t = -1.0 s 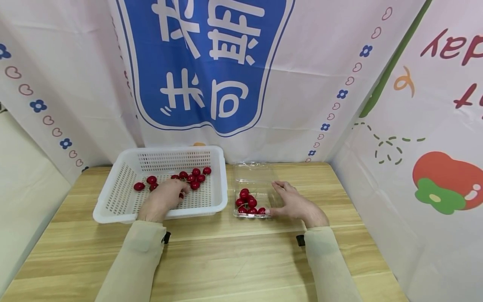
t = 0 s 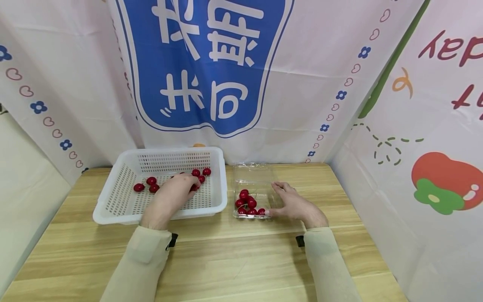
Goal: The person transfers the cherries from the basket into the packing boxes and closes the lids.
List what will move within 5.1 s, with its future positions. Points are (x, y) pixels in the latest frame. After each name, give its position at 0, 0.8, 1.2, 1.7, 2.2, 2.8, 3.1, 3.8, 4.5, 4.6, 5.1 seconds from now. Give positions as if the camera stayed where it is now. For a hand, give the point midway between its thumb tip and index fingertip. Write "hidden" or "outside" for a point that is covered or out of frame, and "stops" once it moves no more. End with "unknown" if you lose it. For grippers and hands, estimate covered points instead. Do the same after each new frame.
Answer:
red cherry: (194, 188) (226, 187) (246, 194) (256, 198) (264, 202) (265, 196) stops
left hand: (192, 190) (224, 187) (242, 192) (251, 196) (253, 199) (238, 187) (225, 180) (201, 181) (196, 189) (195, 191) (195, 195)

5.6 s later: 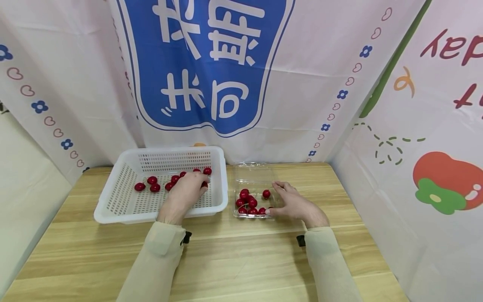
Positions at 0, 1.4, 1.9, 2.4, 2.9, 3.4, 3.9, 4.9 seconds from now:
red cherry: (205, 185) (239, 187) (249, 194) hidden hidden hidden hidden hidden
left hand: (202, 185) (237, 186) (246, 194) (255, 203) (257, 203) (254, 208) (235, 187) (182, 177)

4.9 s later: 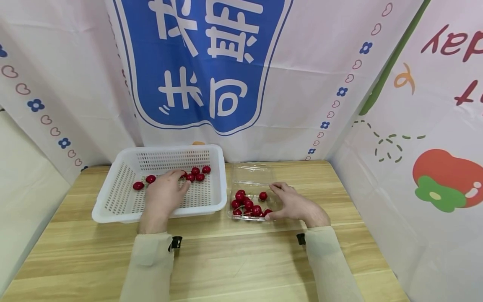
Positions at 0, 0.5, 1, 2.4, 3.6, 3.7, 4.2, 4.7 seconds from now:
red cherry: hidden hidden hidden (184, 182) (226, 187) hidden hidden hidden
left hand: (181, 176) (174, 182) (173, 190) (183, 183) (222, 187) (226, 188) (238, 196) (249, 202)

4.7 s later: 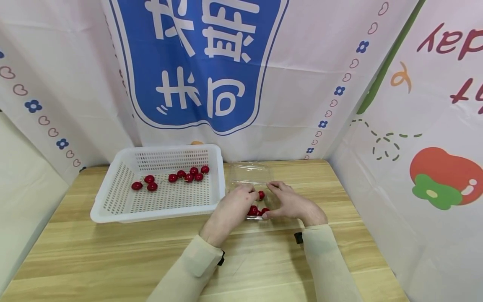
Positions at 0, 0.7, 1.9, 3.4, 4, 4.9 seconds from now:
red cherry: (152, 186) (152, 186) (152, 186) (158, 193) (160, 189) (189, 177)
left hand: (247, 201) (241, 194) (185, 179) (153, 195) (156, 191) (187, 175)

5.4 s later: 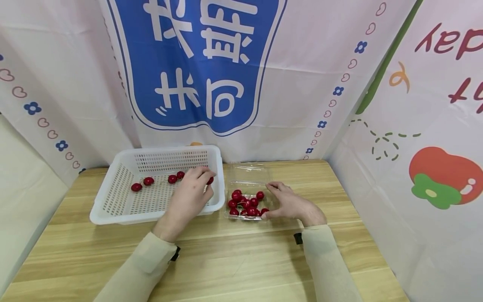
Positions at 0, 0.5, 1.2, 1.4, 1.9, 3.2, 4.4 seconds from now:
red cherry: (210, 180) (233, 187) hidden hidden hidden hidden hidden
left hand: (206, 180) (229, 185) (241, 194) (240, 194) (234, 188) (177, 176) (148, 185)

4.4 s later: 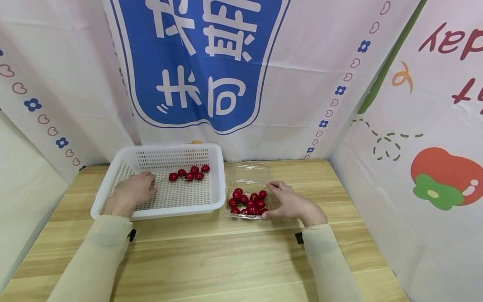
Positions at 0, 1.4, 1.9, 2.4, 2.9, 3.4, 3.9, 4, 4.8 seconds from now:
red cherry: hidden (170, 184) (185, 182) (203, 184) (224, 188) (240, 193) hidden hidden hidden
left hand: (148, 183) (168, 186) (183, 181) (199, 182) (219, 188) (233, 194) (237, 199) (236, 200) (223, 187)

